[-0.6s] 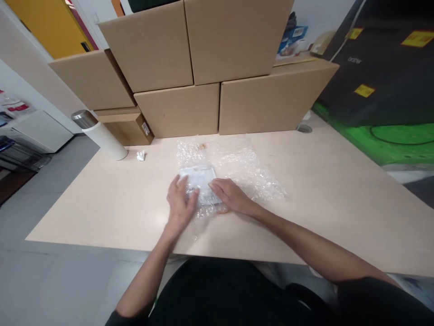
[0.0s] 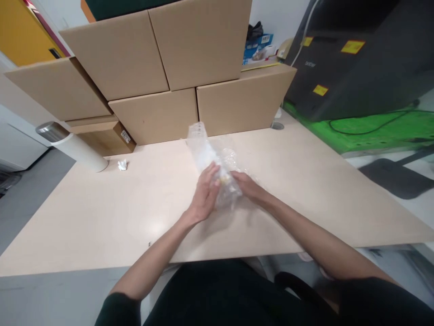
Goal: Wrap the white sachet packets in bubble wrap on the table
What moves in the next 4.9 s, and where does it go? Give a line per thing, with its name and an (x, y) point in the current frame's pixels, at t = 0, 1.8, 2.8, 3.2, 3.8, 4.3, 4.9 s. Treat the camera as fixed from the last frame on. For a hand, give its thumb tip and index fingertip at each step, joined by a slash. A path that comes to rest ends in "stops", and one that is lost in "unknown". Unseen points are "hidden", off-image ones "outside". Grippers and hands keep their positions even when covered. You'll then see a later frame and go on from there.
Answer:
white sachet packet with yellow circles: (216, 172) (205, 188) (202, 178) stops
clear bubble wrap sheet: (218, 169) (210, 192) (206, 183) stops
left hand: (219, 182)/(221, 168) (194, 178)/(196, 177) (196, 181)/(180, 168) (199, 190)/(194, 166) (197, 199)/(191, 166) (197, 201)/(192, 168) (198, 196)/(192, 167)
right hand: (224, 177)/(222, 184) (215, 165)/(219, 168) (211, 164)/(217, 162) (211, 190)/(209, 163) (218, 194)/(212, 162) stops

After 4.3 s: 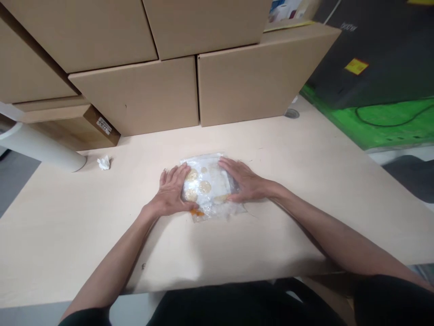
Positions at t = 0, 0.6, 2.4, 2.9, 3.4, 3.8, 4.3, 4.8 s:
white sachet packet with yellow circles: (206, 181) (207, 183) (191, 215) (191, 215) (208, 211) (210, 207) (181, 204) (157, 201)
clear bubble wrap sheet: (211, 187) (211, 187) (209, 200) (213, 193) (221, 191) (223, 192) (223, 191) (222, 188)
left hand: (197, 207)/(190, 167) (199, 204)/(190, 167) (118, 230)/(108, 224) (131, 211)/(113, 201) (184, 220)/(181, 229) (174, 217)/(170, 229) (156, 211)/(153, 216) (132, 214)/(132, 220)
right hand: (225, 201)/(216, 162) (223, 203)/(215, 161) (271, 152)/(269, 145) (260, 156)/(268, 149) (262, 154)/(277, 148) (260, 152)/(275, 150) (260, 154)/(275, 151) (266, 152)/(275, 145)

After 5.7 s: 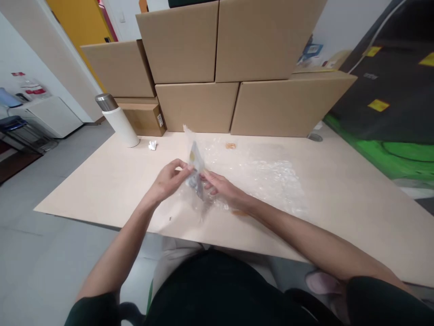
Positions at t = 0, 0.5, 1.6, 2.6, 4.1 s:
white sachet packet with yellow circles: (196, 168) (224, 180) (269, 177) (238, 177) (227, 179)
clear bubble wrap sheet: (241, 181) (246, 178) (275, 173) (243, 181) (228, 180)
left hand: (192, 168)/(187, 174) (236, 189)/(233, 192) (290, 204)/(287, 188) (230, 165)/(227, 159) (210, 194)/(215, 160)
right hand: (204, 171)/(195, 177) (242, 179)/(237, 174) (301, 177)/(295, 175) (253, 156)/(256, 164) (244, 196)/(240, 162)

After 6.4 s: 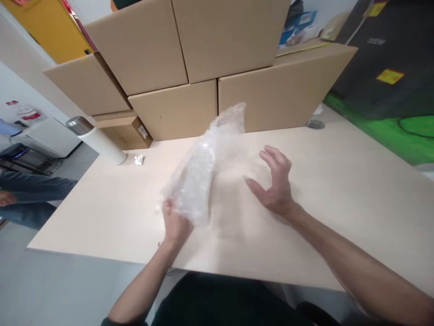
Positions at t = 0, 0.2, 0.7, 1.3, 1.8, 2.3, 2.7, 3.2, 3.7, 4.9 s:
white sachet packet with yellow circles: hidden (217, 194) (194, 190) (194, 190) (195, 193) (196, 191) (196, 190) (186, 195) (167, 197) (161, 196)
clear bubble wrap sheet: hidden (234, 185) (224, 180) (214, 186) (217, 189) (218, 189) (217, 188) (218, 186) (219, 185) (198, 194)
right hand: (248, 178)/(256, 151) (242, 190)/(233, 177) (253, 177)/(245, 178) (264, 174)/(256, 172) (276, 184)/(267, 184) (274, 187)/(266, 185) (274, 186)/(265, 186) (274, 186)/(266, 187) (276, 187)/(271, 186) (183, 197)/(177, 190)

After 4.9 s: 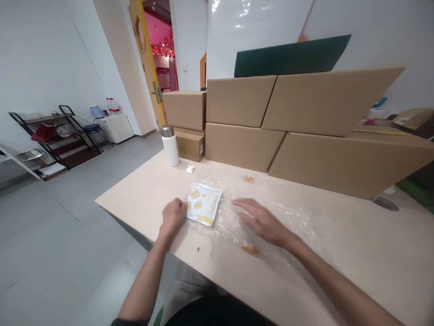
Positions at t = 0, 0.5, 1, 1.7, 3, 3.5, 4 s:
white sachet packet with yellow circles: (203, 204) (206, 199) (237, 206) (244, 206) (287, 220) (277, 233) (269, 213)
clear bubble wrap sheet: (254, 216) (256, 211) (264, 209) (278, 206) (294, 223) (290, 245) (274, 220)
left hand: (185, 203)/(184, 208) (197, 200)/(195, 204) (258, 230)/(248, 223) (240, 208)/(228, 192) (295, 229)/(299, 215) (243, 187)/(271, 200) (260, 205)/(253, 190)
right hand: (240, 212)/(232, 204) (211, 205)/(205, 209) (252, 203)/(241, 209) unknown

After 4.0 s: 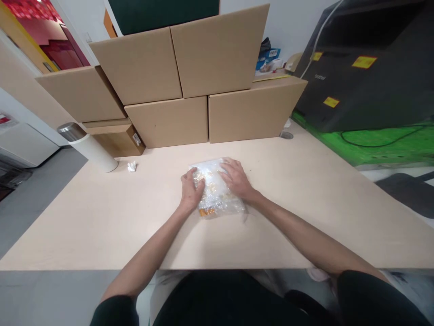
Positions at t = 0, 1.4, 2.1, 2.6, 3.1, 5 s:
white sachet packet with yellow circles: (214, 183) (215, 186) (215, 186) (215, 190) (207, 186) (176, 202)
clear bubble wrap sheet: (217, 188) (217, 190) (217, 190) (219, 194) (209, 186) (191, 195)
left hand: (204, 180)/(196, 168) (206, 208)/(201, 172) (208, 207)/(200, 173) (224, 215)/(224, 194) (178, 178)/(182, 168) (124, 214)/(115, 209)
right hand: (219, 172)/(217, 164) (230, 203)/(219, 170) (227, 203)/(221, 169) (230, 175)/(230, 173) (229, 182)/(228, 173) unknown

